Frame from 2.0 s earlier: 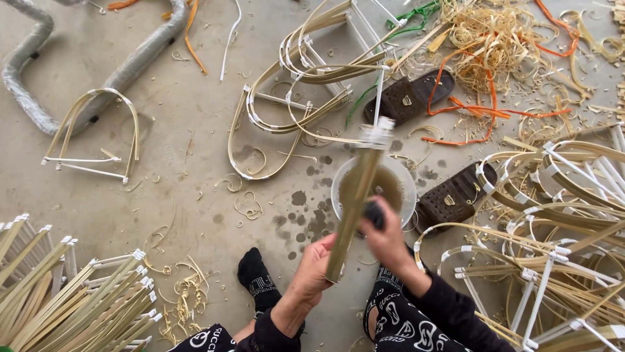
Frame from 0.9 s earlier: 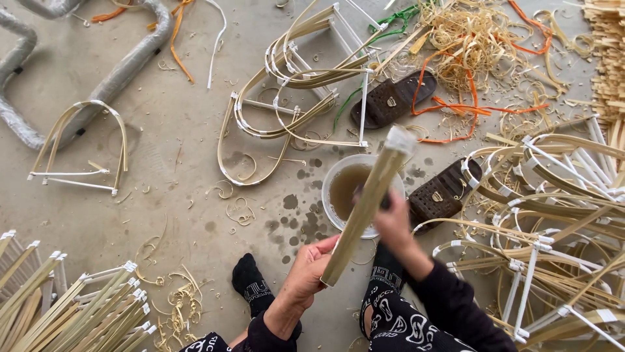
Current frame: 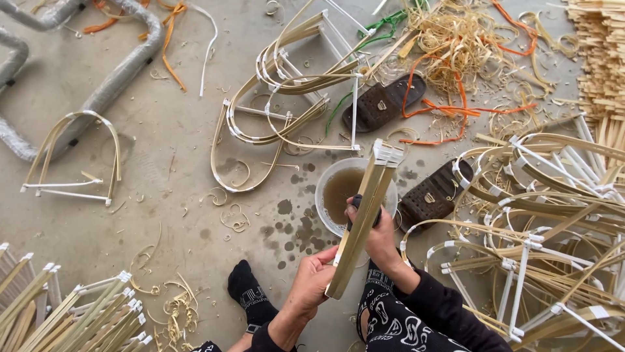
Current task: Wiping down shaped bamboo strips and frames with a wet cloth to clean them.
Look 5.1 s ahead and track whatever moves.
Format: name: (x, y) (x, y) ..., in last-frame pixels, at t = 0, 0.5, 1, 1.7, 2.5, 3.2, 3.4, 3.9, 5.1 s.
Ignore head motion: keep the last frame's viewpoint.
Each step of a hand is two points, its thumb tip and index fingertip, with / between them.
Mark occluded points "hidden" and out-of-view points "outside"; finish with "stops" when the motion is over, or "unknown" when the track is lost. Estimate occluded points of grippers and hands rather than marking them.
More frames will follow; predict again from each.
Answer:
dark wet cloth: (359, 208) (369, 195) (336, 242) (344, 225) (336, 210) (341, 220) (354, 206) (343, 229) (392, 216)
U-shaped bamboo frame with white crossbars: (365, 217) (379, 253) (273, 178) (340, 186) (350, 193) (343, 217) (367, 216) (359, 221) (381, 174)
left hand: (344, 270)/(352, 247) (335, 246)/(352, 240) (231, 262)/(255, 264) (282, 275)/(298, 275) (314, 267)/(319, 278) (332, 251)/(341, 243) (332, 254)/(343, 247) (330, 254)/(339, 244) (330, 242)/(345, 236)
right hand: (355, 207)/(355, 200) (368, 182)/(361, 176) (326, 236)/(312, 223) (323, 228)/(321, 216) (326, 217)/(332, 206) (329, 227)/(334, 221) (340, 205)/(343, 201) (330, 230)/(334, 230) (382, 212)/(377, 202)

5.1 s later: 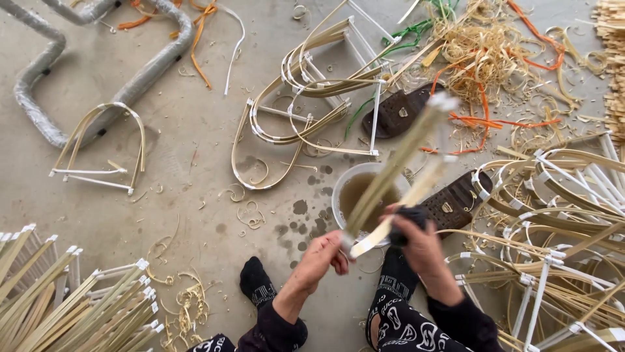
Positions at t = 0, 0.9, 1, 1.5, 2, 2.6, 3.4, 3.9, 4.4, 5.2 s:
dark wet cloth: (407, 223) (415, 243) (415, 239) (406, 203) (373, 213) (387, 214) (418, 177) (383, 214) (347, 216) (354, 222)
U-shaped bamboo frame with white crossbars: (398, 181) outside outside outside hidden hidden hidden hidden hidden hidden
U-shaped bamboo frame with white crossbars: (335, 115) (345, 144) (341, 141) (369, 145) (394, 197) (376, 212) (424, 232) (291, 177) (369, 220) (389, 206)
left hand: (343, 244)/(358, 239) (317, 165)/(327, 158) (313, 169)/(317, 167) (325, 209)/(332, 197) (345, 222)/(353, 205) (365, 263)/(371, 241) (364, 267)/(374, 246) (251, 211)/(284, 231) (323, 294)/(337, 285) (361, 281)/(361, 276)
right hand: (397, 219)/(393, 209) (409, 235)/(407, 212) (410, 235)/(407, 213) (427, 201)/(412, 182) (365, 220)/(387, 199) (366, 220)/(377, 191) (400, 174)/(403, 167) (385, 210)/(373, 197) (335, 225)/(339, 219) (345, 223)/(345, 219)

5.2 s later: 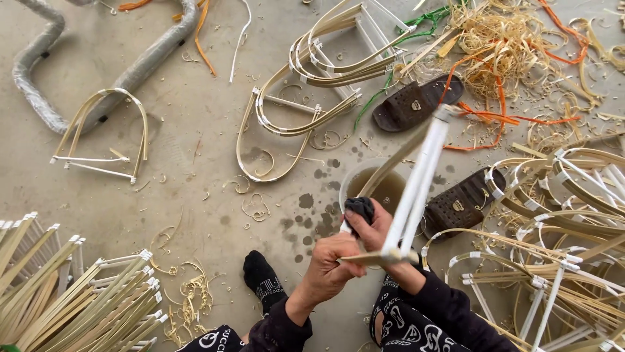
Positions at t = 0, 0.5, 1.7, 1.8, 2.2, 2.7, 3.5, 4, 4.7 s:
dark wet cloth: (358, 211) (379, 218) (374, 191) (380, 193) (388, 204) (396, 169) (387, 184) (382, 194) (386, 196)
U-shaped bamboo frame with white crossbars: (395, 196) (368, 175) (361, 167) (357, 166) (375, 158) (386, 163) (388, 158) (386, 159) (386, 167)
left hand: (364, 272)/(364, 267) (319, 250)/(328, 262) (342, 195)/(354, 220) (335, 191)/(352, 212) (349, 186)/(363, 212) (358, 197)/(368, 225) (367, 204)/(375, 230) (352, 208)/(363, 227) (356, 204)/(368, 232)
right hand: (349, 212)/(349, 208) (370, 219)/(363, 202) (371, 199)/(380, 186) (375, 200)/(384, 185) (382, 202)/(381, 199) (385, 171)/(392, 164) (380, 186)/(386, 176) (374, 196)/(374, 191) (375, 195)/(376, 189)

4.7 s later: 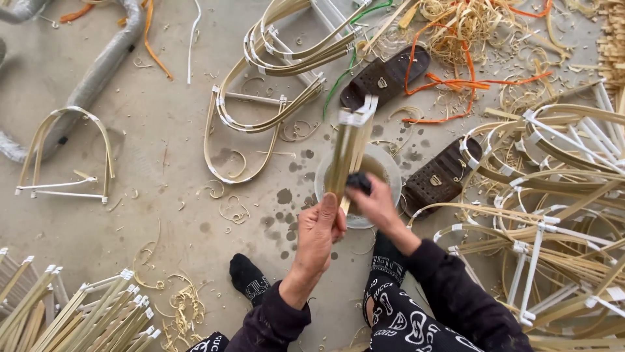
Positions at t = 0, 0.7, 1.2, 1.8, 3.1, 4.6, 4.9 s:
dark wet cloth: (358, 184) (353, 168) (349, 177) (363, 162) (364, 217) (373, 196) (373, 191)
U-shaped bamboo frame with white crossbars: (350, 156) (371, 161) (372, 168) (376, 171) (527, 148) stops
U-shaped bamboo frame with white crossbars: (298, 35) (298, 35) (298, 35) (298, 35) (298, 35) (306, 140) (323, 150)
left hand: (321, 199)/(339, 225) (324, 234)/(336, 243) (323, 244)/(333, 252) (321, 244)/(331, 253) (387, 160)/(377, 152) (241, 229)/(255, 215) (268, 226)/(276, 212)
right hand: (348, 185)/(349, 178) (346, 172)/(345, 168) (342, 181)/(342, 174) (358, 159)/(352, 161) (358, 204)/(356, 209) (367, 188)/(358, 179) (365, 190)/(362, 170)

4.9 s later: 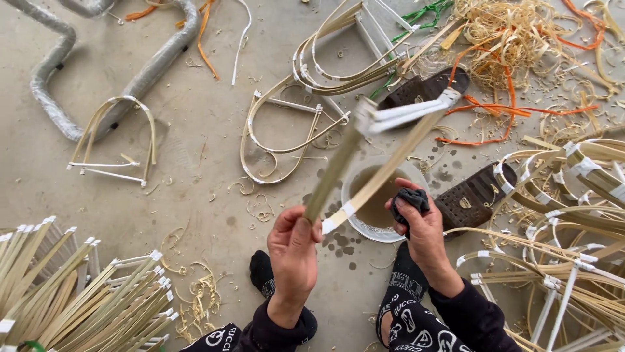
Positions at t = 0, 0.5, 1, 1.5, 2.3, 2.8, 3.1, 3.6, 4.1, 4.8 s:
dark wet cloth: (409, 204) (411, 203) (396, 214) (370, 207) (393, 180) (392, 211) (356, 212) (372, 203) (363, 204) (366, 204)
U-shaped bamboo frame with white crossbars: (371, 156) (325, 189) (342, 164) (388, 179) (372, 241) (351, 175) (401, 200) (387, 191) (402, 177) (402, 183)
left hand: (306, 225)/(314, 212) (280, 193)/(299, 176) (271, 202)/(284, 185) (359, 251)/(351, 222) (361, 216)/(362, 193) (269, 208)/(292, 216) (311, 250)/(328, 243) (318, 244)/(333, 240) (347, 237)/(354, 240) (348, 246)/(358, 261)
right hand: (401, 202)/(400, 182) (401, 200)/(396, 198) (391, 206)/(382, 194) (361, 211)/(364, 202) (380, 181)/(382, 179) (388, 201)/(379, 201) (347, 215)/(345, 199) (358, 210)/(361, 195) (353, 210)/(361, 202) (357, 210)/(357, 206)

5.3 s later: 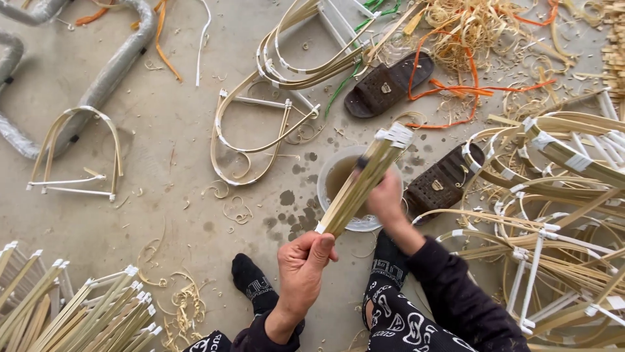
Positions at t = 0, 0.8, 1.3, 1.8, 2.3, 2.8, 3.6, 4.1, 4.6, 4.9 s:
dark wet cloth: (363, 164) (367, 209) (361, 193) (362, 182) (378, 181) (367, 191) (395, 151) (360, 190) (359, 195) (365, 184)
U-shaped bamboo frame with white crossbars: (364, 180) outside hidden hidden hidden hidden hidden hidden hidden hidden
U-shaped bamboo frame with white crossbars: (266, 114) (266, 114) (266, 116) (231, 119) (321, 155) (315, 156) (393, 198) (402, 202) (397, 201) (393, 193)
left hand: (325, 241)/(333, 259) (549, 338)/(586, 269) (265, 163)/(256, 145) (207, 180)/(209, 166) (237, 245)/(253, 232) (259, 241)/(269, 226) (357, 264)/(361, 256) (357, 263)/(362, 255) (357, 264)/(360, 255) (350, 258)/(356, 248)
right hand: (355, 172)/(357, 170) (359, 206)/(357, 201) (364, 203)/(360, 176) (365, 188)/(356, 165) (369, 172)/(368, 180) (357, 187)/(359, 182) (377, 153)/(382, 147) (361, 184)/(380, 154) (364, 189)/(371, 178) (363, 183)/(368, 171)

